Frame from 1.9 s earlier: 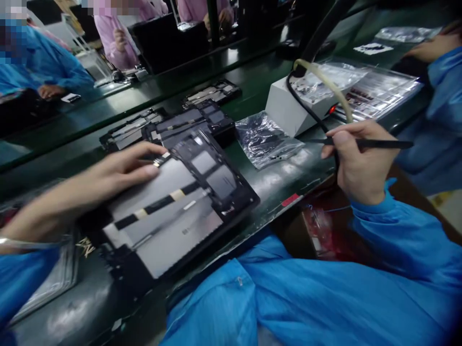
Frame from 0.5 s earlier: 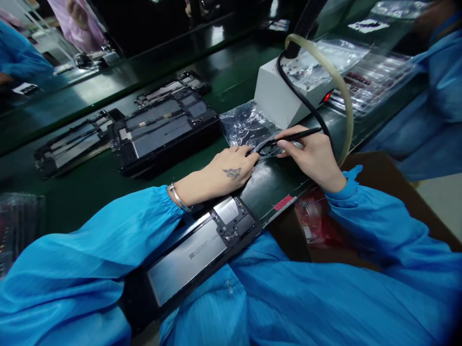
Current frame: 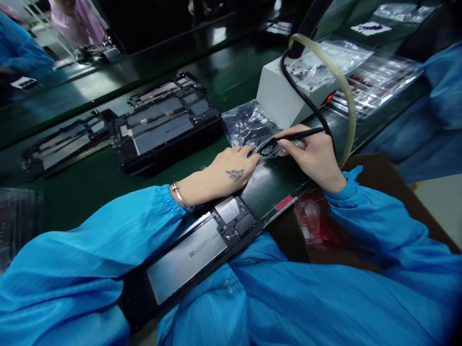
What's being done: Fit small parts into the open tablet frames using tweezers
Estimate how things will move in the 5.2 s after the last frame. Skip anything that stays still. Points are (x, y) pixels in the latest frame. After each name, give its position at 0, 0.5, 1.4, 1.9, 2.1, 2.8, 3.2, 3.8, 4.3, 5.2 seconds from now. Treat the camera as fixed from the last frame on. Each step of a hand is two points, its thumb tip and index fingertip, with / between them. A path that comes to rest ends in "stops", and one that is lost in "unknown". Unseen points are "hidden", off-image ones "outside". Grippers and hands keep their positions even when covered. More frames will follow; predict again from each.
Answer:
black tweezers: (296, 136) (290, 140) outside outside outside (158, 182) (158, 189) (157, 188) (155, 188) hidden
open black tablet frame: (191, 250) (191, 250) (191, 250) (191, 250) (191, 250) (227, 225) (222, 229) (215, 234) (202, 240) (167, 257)
left hand: (251, 166)/(254, 162) (250, 167)/(253, 163) outside (387, 167)/(441, 133) (190, 179)/(200, 171) (142, 230)/(157, 220) (146, 227)/(157, 221) (146, 226)/(158, 220) (147, 227)/(157, 221) (133, 221)/(148, 214)
right hand: (276, 141)/(274, 138) (273, 146)/(271, 143) outside outside unknown

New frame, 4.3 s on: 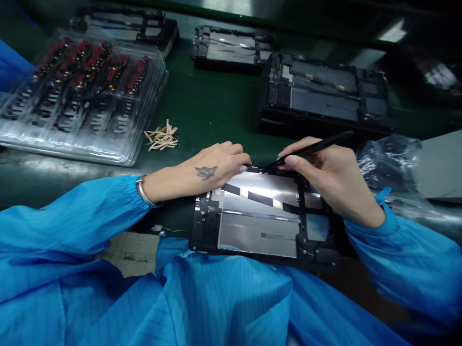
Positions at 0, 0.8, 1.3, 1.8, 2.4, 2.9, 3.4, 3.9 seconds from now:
black tweezers: (309, 150) hidden hidden (272, 156) (279, 156) (278, 166) (275, 152) (286, 146)
thin black flex cable: hidden hidden hidden hidden (246, 147) (255, 143) (232, 130) (246, 128)
beige adhesive backing strip: hidden hidden hidden hidden (234, 134) (260, 130) (162, 119) hidden
left hand: (246, 170)/(244, 171) (239, 157)/(244, 160) (114, 64)/(118, 65) (159, 42)/(177, 60) (249, 211)/(257, 200) (244, 153)/(236, 153) (155, 120)/(154, 127) (267, 132)/(263, 138)

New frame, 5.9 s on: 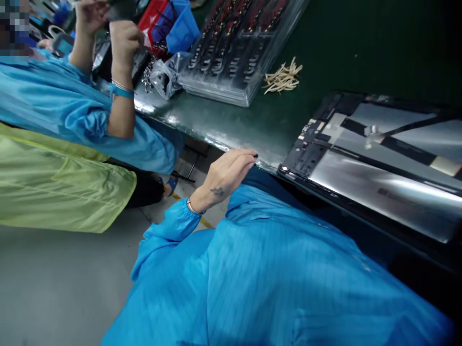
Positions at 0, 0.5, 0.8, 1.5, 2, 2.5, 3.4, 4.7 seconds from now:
open black tablet frame: (383, 168) (383, 168) (383, 168) (383, 168) (409, 178) (394, 185) (394, 186) (379, 179)
left hand: (252, 164)/(256, 163) (311, 159)/(311, 142) unknown

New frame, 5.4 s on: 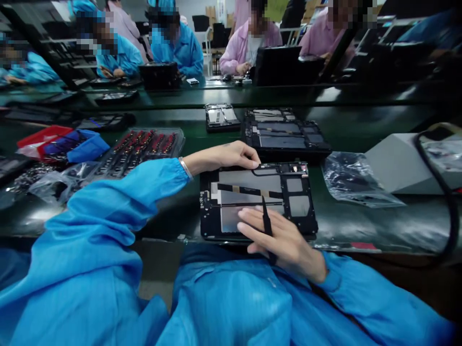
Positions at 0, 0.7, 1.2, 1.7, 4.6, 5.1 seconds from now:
black tweezers: (267, 229) (372, 188) (341, 188) (374, 164) (310, 169) outside
open black tablet frame: (257, 200) (318, 146) (293, 175) (305, 94) hidden hidden
left hand: (261, 168)/(258, 169) (273, 143)/(247, 162) (260, 149)/(242, 170) (259, 141)/(251, 144) unknown
right hand: (258, 236)/(243, 222) (332, 167)/(336, 166) (313, 177)/(300, 168) (318, 177)/(302, 152) (289, 180)/(281, 160) outside/(456, 196)

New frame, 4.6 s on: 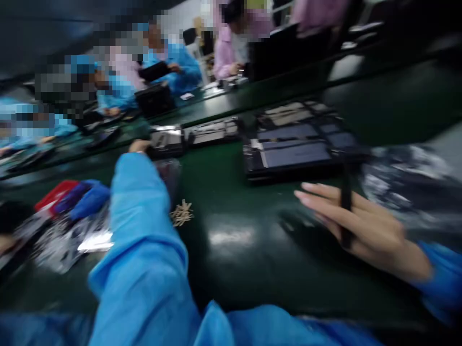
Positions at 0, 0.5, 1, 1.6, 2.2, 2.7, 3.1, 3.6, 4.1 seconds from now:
black tweezers: (346, 207) hidden outside outside outside outside hidden hidden outside
open black tablet frame: hidden hidden (248, 248) (244, 250) (239, 249) (244, 248) (244, 248) (244, 248) (277, 234)
right hand: (314, 215)/(296, 198) outside outside outside outside outside unknown

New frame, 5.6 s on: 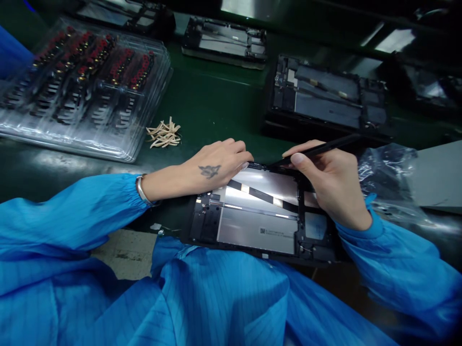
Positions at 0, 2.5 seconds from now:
open black tablet frame: (263, 211) (257, 242)
left hand: (243, 165)/(247, 164) (154, 72)/(175, 77)

